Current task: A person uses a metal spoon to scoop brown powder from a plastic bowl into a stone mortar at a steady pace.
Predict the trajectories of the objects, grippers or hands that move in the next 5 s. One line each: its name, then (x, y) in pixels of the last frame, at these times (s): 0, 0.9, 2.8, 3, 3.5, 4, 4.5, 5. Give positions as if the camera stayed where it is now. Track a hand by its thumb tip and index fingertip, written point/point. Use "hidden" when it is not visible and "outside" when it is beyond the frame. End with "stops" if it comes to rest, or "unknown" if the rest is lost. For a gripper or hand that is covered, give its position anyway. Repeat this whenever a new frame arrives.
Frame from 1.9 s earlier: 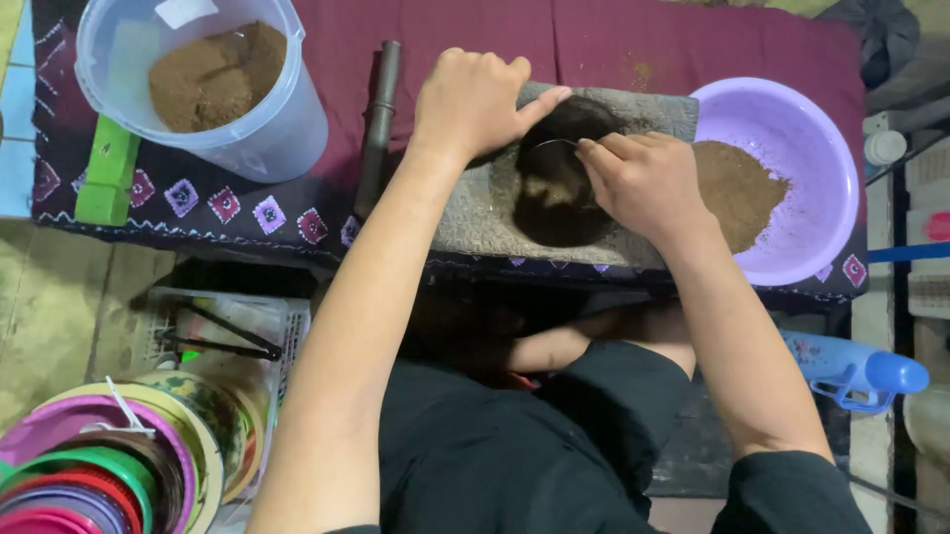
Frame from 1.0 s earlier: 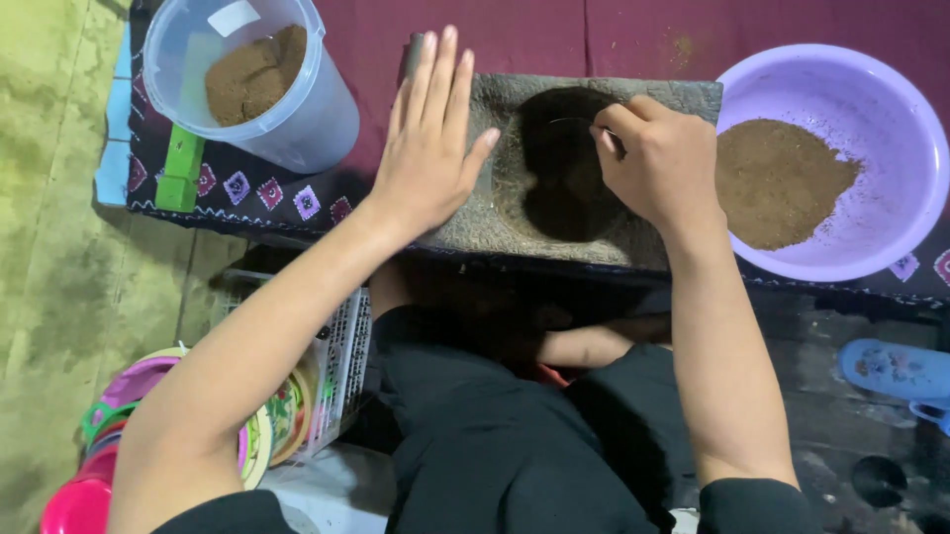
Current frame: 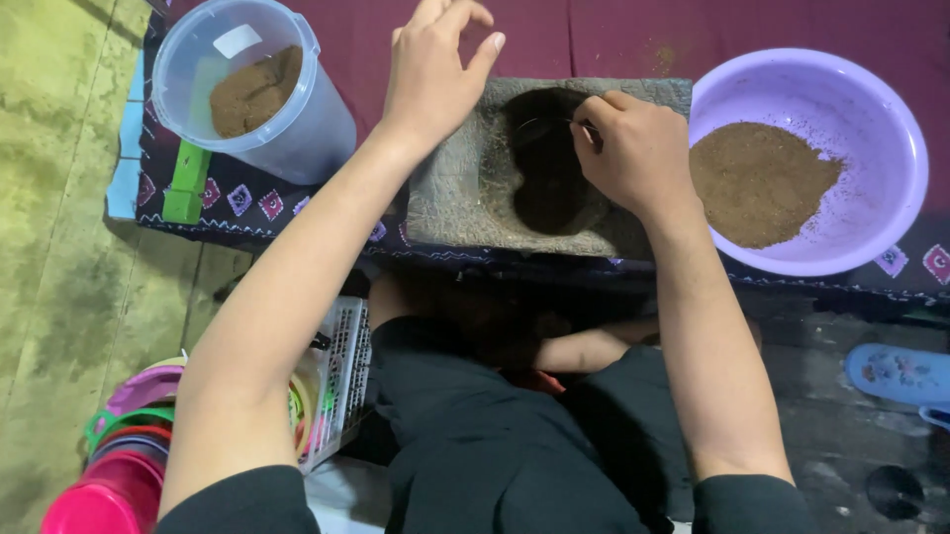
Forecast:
metal spoon: (566, 125) (569, 130) (545, 130) (542, 132) (543, 134) (552, 148) (547, 133) (546, 177)
left hand: (498, 36)/(490, 33) (549, 62)/(506, 88) unknown
right hand: (581, 123)/(583, 128) (590, 140)/(579, 130) (572, 134)/(547, 134) (576, 141)/(544, 137) (580, 135)/(550, 136) (580, 153)/(562, 149) (558, 140)/(539, 137) (552, 178)/(549, 174)

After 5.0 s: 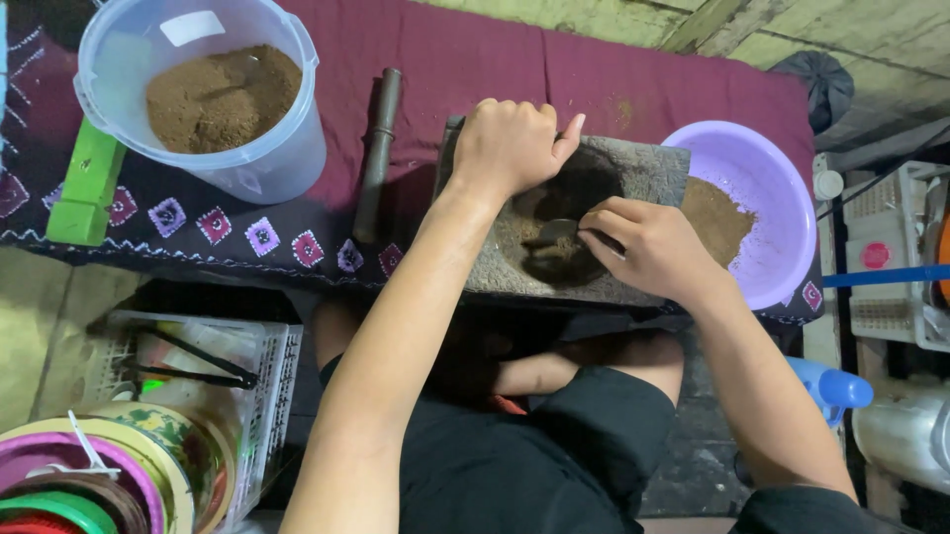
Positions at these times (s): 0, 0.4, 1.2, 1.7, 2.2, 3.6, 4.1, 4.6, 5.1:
metal spoon: (580, 230) (551, 203) (566, 209) (615, 206) (610, 232) (714, 257) (785, 286) (751, 282) (584, 200)
right hand: (586, 231)/(585, 228) (553, 214)/(562, 220) (569, 226)/(583, 234) (619, 223)/(623, 225) (616, 244)/(623, 250) (711, 261)/(718, 257) (781, 291)/(782, 298) (762, 282)/(763, 284) (579, 194)/(569, 185)

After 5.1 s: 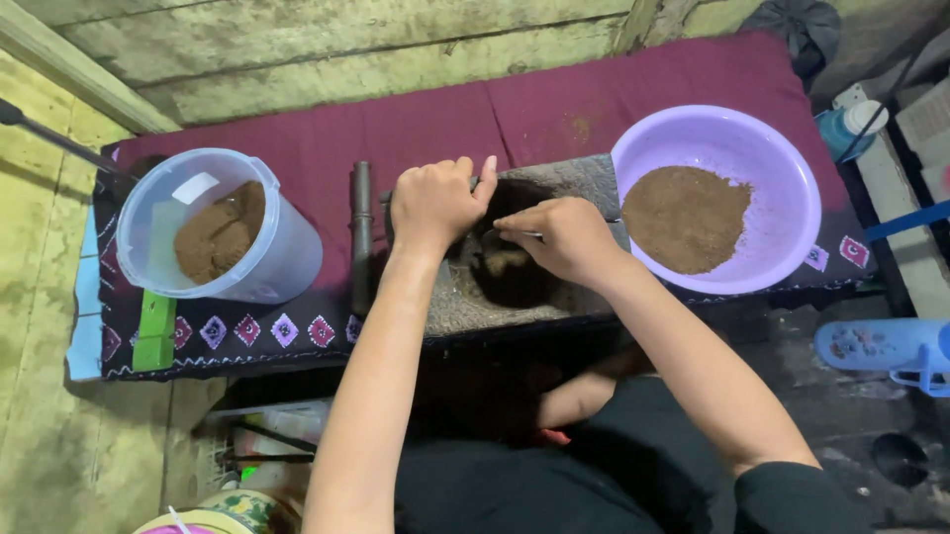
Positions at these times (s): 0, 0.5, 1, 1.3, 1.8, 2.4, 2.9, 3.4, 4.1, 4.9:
metal spoon: (517, 233) (512, 258) (517, 244) (512, 249) (508, 249) (517, 225) (535, 218) (525, 259) (543, 228) (555, 260)
right hand: (511, 229)/(498, 224) (516, 267)/(505, 263) (514, 243)/(509, 244) (520, 229)/(516, 233) (519, 244)/(503, 243) (530, 230)/(527, 230) (571, 255)/(558, 238) (570, 258)/(538, 248) (585, 245)/(560, 225) (584, 270)/(570, 249)

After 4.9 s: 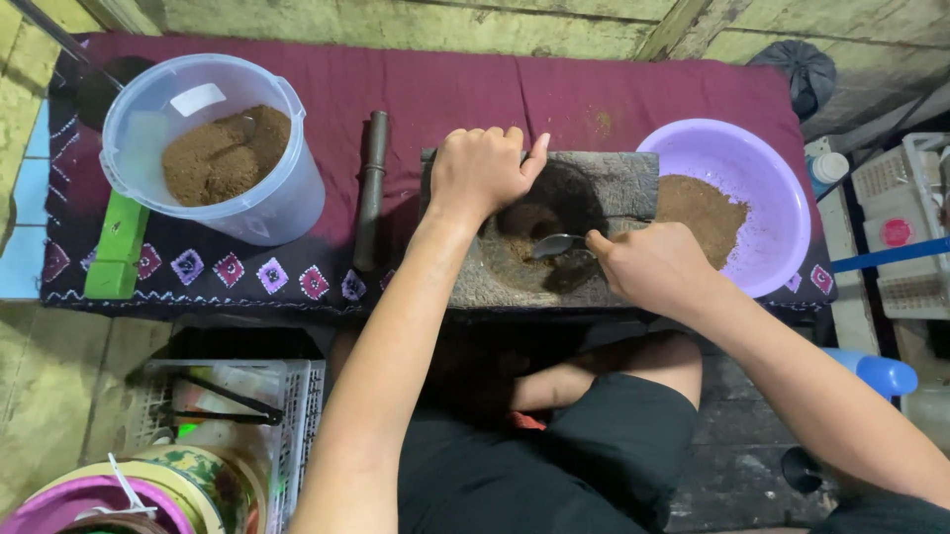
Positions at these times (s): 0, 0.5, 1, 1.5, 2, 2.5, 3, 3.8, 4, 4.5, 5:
metal spoon: (582, 242) (572, 244) (559, 238) (574, 228) (574, 253) (557, 266) (616, 227) (801, 261) (768, 281) (725, 280) (598, 200)
right hand: (611, 255)/(598, 234) (608, 255)/(582, 227) (601, 245)/(564, 226) (608, 244)/(592, 226) (597, 265)/(605, 263) (576, 264)/(595, 281) (654, 221)/(637, 231) (809, 295)/(810, 274) (787, 307)/(779, 291) (758, 301)/(743, 291) (601, 210)/(602, 204)

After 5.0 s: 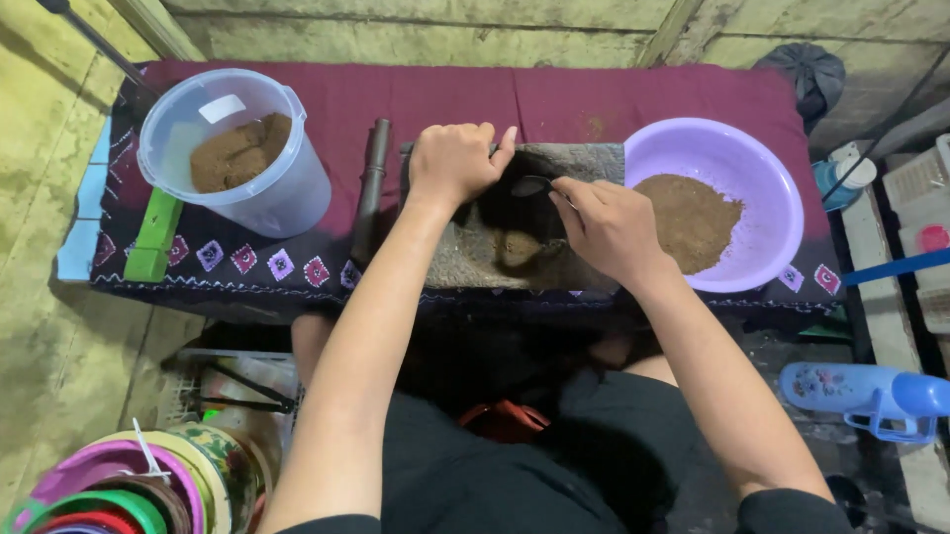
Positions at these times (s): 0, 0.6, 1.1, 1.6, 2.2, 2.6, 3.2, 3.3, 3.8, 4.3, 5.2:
metal spoon: (552, 185) (515, 161) (523, 181) (541, 212) (550, 215) (549, 219) (543, 218) (540, 215) (537, 221) (535, 224) (522, 181)
gray rectangular stone mortar: (515, 215) (513, 188) (513, 193) (512, 190) (507, 192) stops
left hand: (515, 141)/(481, 152) (506, 107)/(470, 144) (486, 96)/(455, 136) (482, 100)/(464, 119) (479, 97)/(462, 118) (486, 103)/(456, 141) (487, 106)/(458, 141) (487, 106)/(458, 142) (487, 106)/(459, 141) (483, 108)/(462, 129) (486, 114)/(464, 132)
right hand: (557, 195)/(556, 189) (507, 164)/(506, 161) (519, 180)/(502, 176) (542, 190)/(518, 182) (553, 203)/(533, 187) (555, 218)/(533, 191) (551, 215)/(536, 197) (545, 203)/(533, 193) (545, 213)/(532, 208) (535, 201)/(510, 188) (533, 202)/(523, 189)

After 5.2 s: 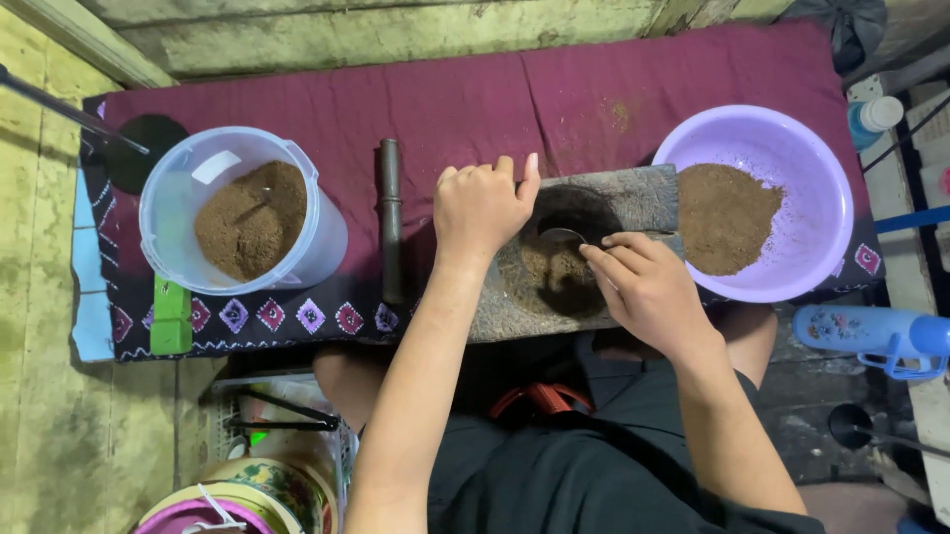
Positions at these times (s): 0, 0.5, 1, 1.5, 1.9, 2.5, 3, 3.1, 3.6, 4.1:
metal spoon: (582, 240) (592, 247) (587, 240) (578, 246) (603, 234) (604, 240) (604, 258) (604, 256) (598, 277) (573, 293)
right hand: (595, 262)/(584, 250) (607, 276)/(598, 257) (612, 261)/(603, 254) (614, 268)/(591, 252) (666, 249)/(622, 240) (644, 262)/(624, 252) (635, 278)/(623, 270) (634, 278)/(622, 267) (627, 311)/(612, 288) (602, 312)/(601, 314)

